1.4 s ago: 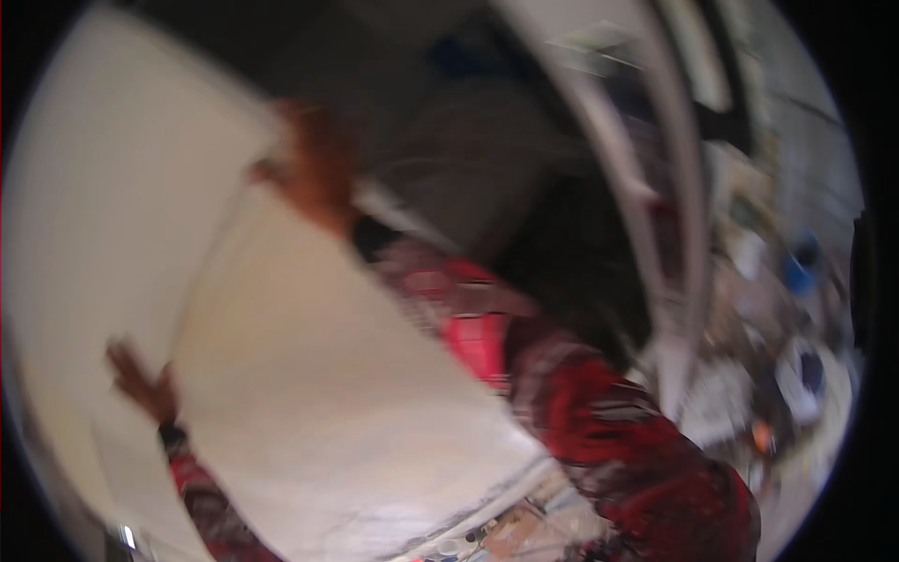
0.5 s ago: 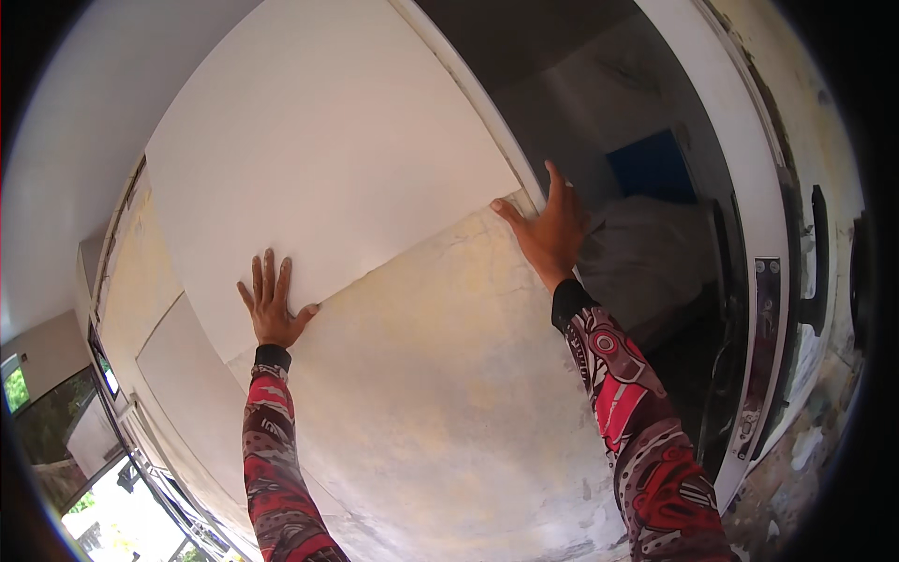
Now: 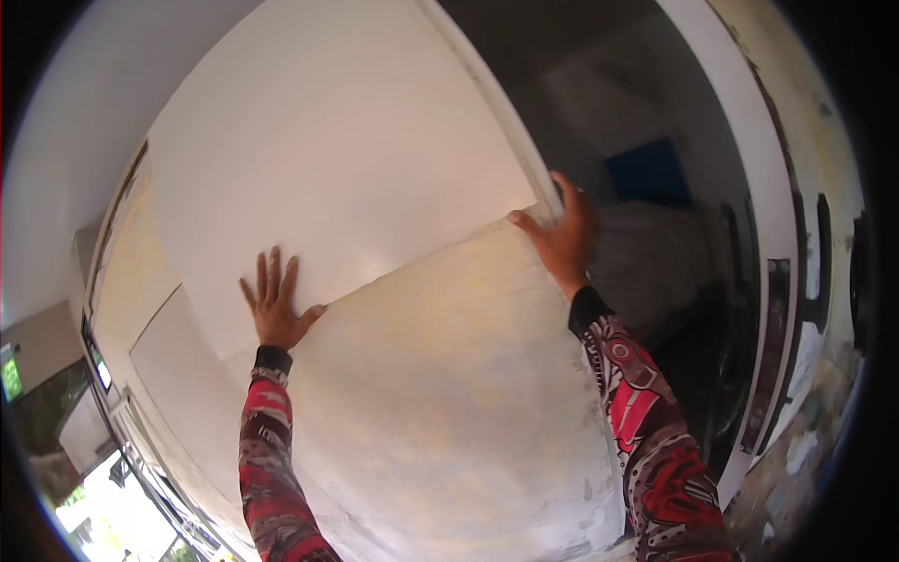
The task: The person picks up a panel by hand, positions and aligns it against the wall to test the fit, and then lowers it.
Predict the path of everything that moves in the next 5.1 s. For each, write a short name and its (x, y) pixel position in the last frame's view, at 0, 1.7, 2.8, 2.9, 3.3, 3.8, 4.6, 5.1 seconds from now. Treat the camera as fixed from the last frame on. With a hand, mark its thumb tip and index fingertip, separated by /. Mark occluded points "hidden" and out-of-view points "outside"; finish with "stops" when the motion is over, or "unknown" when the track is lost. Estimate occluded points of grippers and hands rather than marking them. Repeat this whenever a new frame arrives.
large white wall panel: (330, 152) (338, 133) (356, 134) (349, 140) (336, 147) (323, 145) (338, 161) (348, 173)
left hand: (326, 306)/(292, 258) (305, 301)/(272, 252) (310, 297)/(275, 247) (312, 298)/(277, 247) (321, 300)/(288, 247) (314, 293)/(284, 244) unknown
right hand: (513, 216)/(553, 174) (490, 212)/(542, 178) (498, 211)/(544, 182) (499, 211)/(543, 180) (511, 214)/(558, 180) (537, 295)/(566, 252) (525, 276)/(557, 233) (611, 330)/(593, 300)

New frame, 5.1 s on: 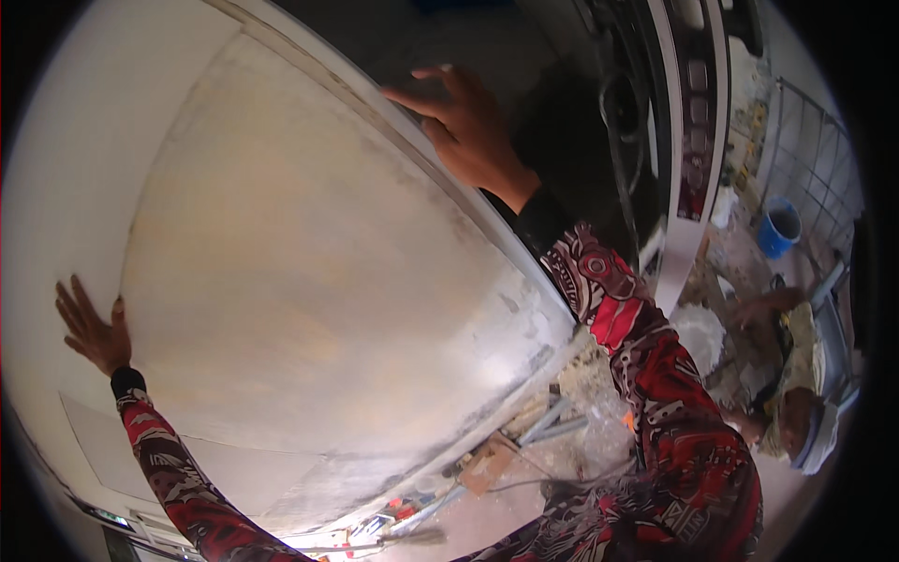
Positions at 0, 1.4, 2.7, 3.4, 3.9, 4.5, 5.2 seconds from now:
large white wall panel: (84, 155) (54, 304) (51, 133) (50, 123) (49, 130) (45, 133) hidden
left hand: (121, 293)/(72, 275) (101, 291)/(64, 271) unknown
right hand: (435, 119)/(391, 95) (486, 286)/(505, 245) (249, 31)/(252, 2) (238, 42)/(246, 9) (244, 45)/(245, 16) stops

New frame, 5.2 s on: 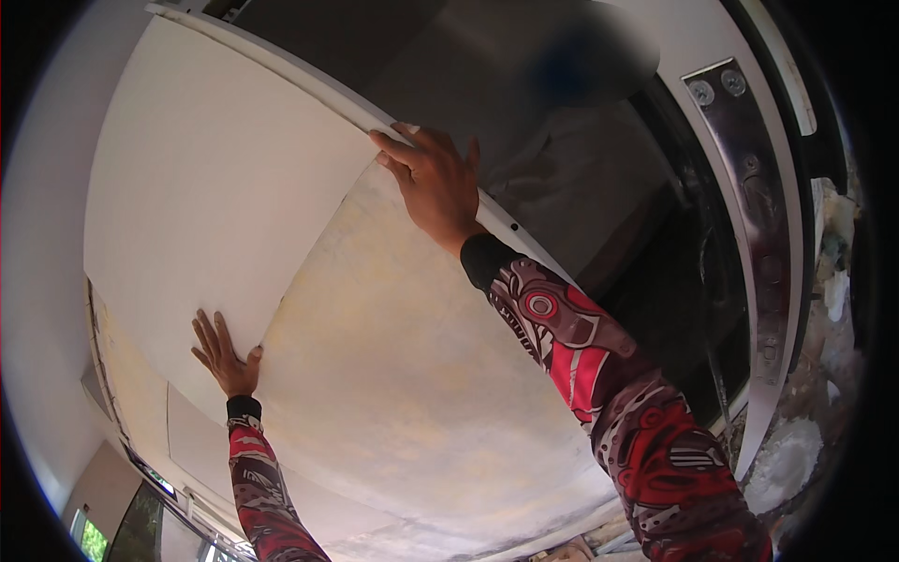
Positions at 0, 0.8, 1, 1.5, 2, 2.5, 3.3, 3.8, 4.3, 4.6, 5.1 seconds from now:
large white wall panel: (204, 176) (190, 231) (189, 230) (196, 216) (196, 218) (195, 226) (185, 247) (193, 241) (187, 243) (184, 234) (182, 237)
right hand: (384, 161)/(378, 135) (402, 155)/(412, 102) (348, 213)/(303, 166) (356, 249)/(304, 191) (361, 245)/(306, 187) (361, 246)/(303, 193) (376, 210)/(303, 167) (381, 207)/(306, 165) (366, 238)/(303, 186) (371, 247)/(315, 184) (353, 263)/(300, 197)

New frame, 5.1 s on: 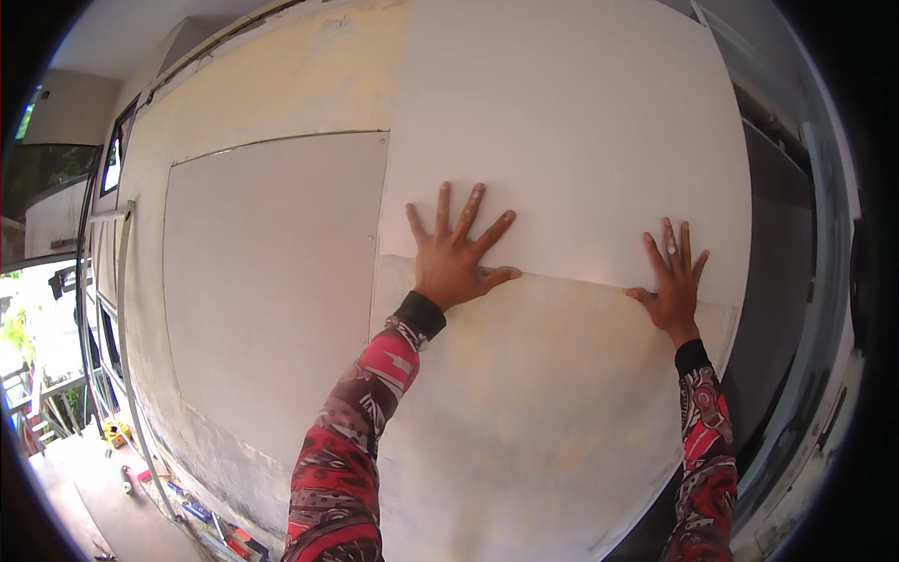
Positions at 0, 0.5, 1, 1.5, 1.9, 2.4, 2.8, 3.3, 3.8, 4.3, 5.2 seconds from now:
large white wall panel: (573, 126) (589, 135) (584, 132) (585, 140) (558, 142) (532, 127) (537, 120) (546, 127) (546, 137) (545, 135) (563, 134)
left hand: (515, 274)/(513, 214) (508, 264)/(503, 208) (440, 159)/(389, 135) (455, 172)/(417, 134) (434, 224)/(413, 169) (441, 264)/(432, 182) (439, 276)/(432, 191) (446, 266)/(435, 188) (446, 264)/(435, 196) (446, 264)/(431, 199) (411, 238)/(415, 200)

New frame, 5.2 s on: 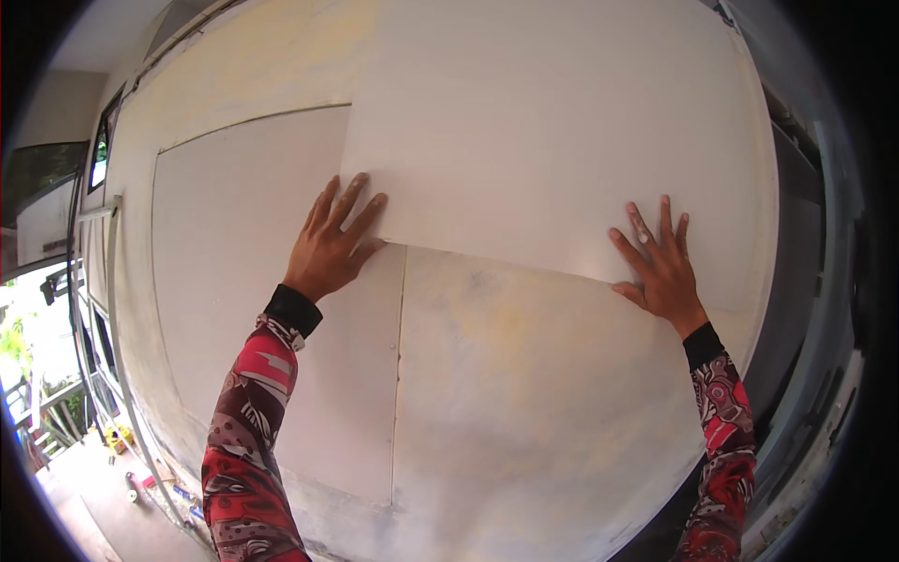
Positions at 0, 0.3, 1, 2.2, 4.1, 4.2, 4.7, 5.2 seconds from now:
large white wall panel: (562, 119) (560, 116) (558, 125) (623, 144) (648, 161) (605, 161) (566, 138) (528, 129)
left hand: (378, 243)/(383, 196) (350, 231)/(358, 194) (347, 243)/(358, 207) (614, 77)/(592, 37) (592, 95)/(597, 63) (563, 121)/(568, 88) (410, 137)/(359, 119) (387, 144)/(352, 131)
right hand: (611, 287)/(613, 228) (586, 286)/(587, 224) (588, 291)/(586, 227) (549, 283)/(554, 222) (529, 281)/(531, 216) (528, 292)/(530, 223) (593, 285)/(594, 221) (580, 285)/(579, 215)

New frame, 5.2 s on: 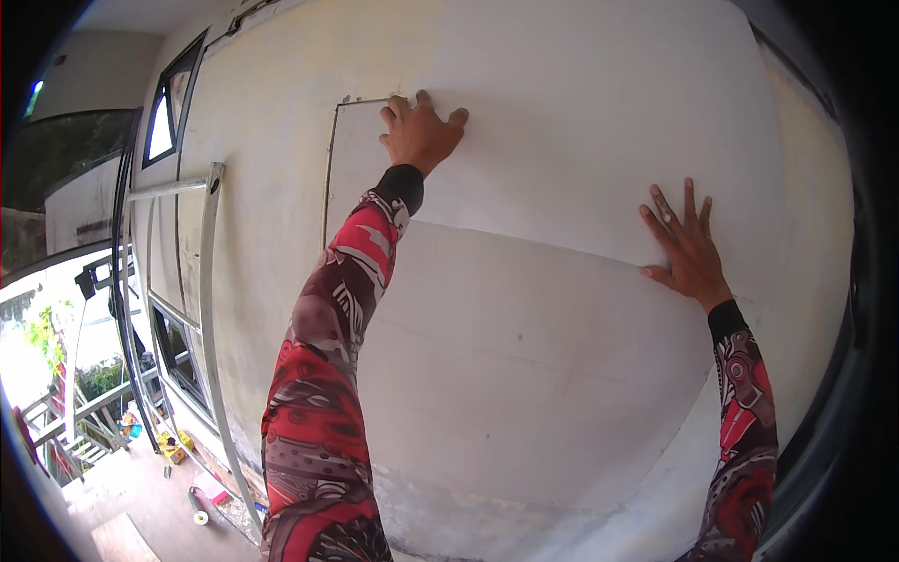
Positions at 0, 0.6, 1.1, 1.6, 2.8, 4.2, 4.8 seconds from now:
large white wall panel: (604, 119) (584, 112) (581, 108) (606, 115) (560, 94) (573, 102) (576, 107)
left hand: (463, 118)/(424, 102) (417, 113)/(382, 93) (525, 32)/outside (549, 54)/(537, 5) outside outside outside
right hand: (639, 273)/(644, 206) (606, 267)/(609, 197) (598, 264)/(591, 195) (581, 262)/(578, 191) (607, 262)/(601, 180) (597, 264)/(596, 182) (599, 263)/(600, 182)

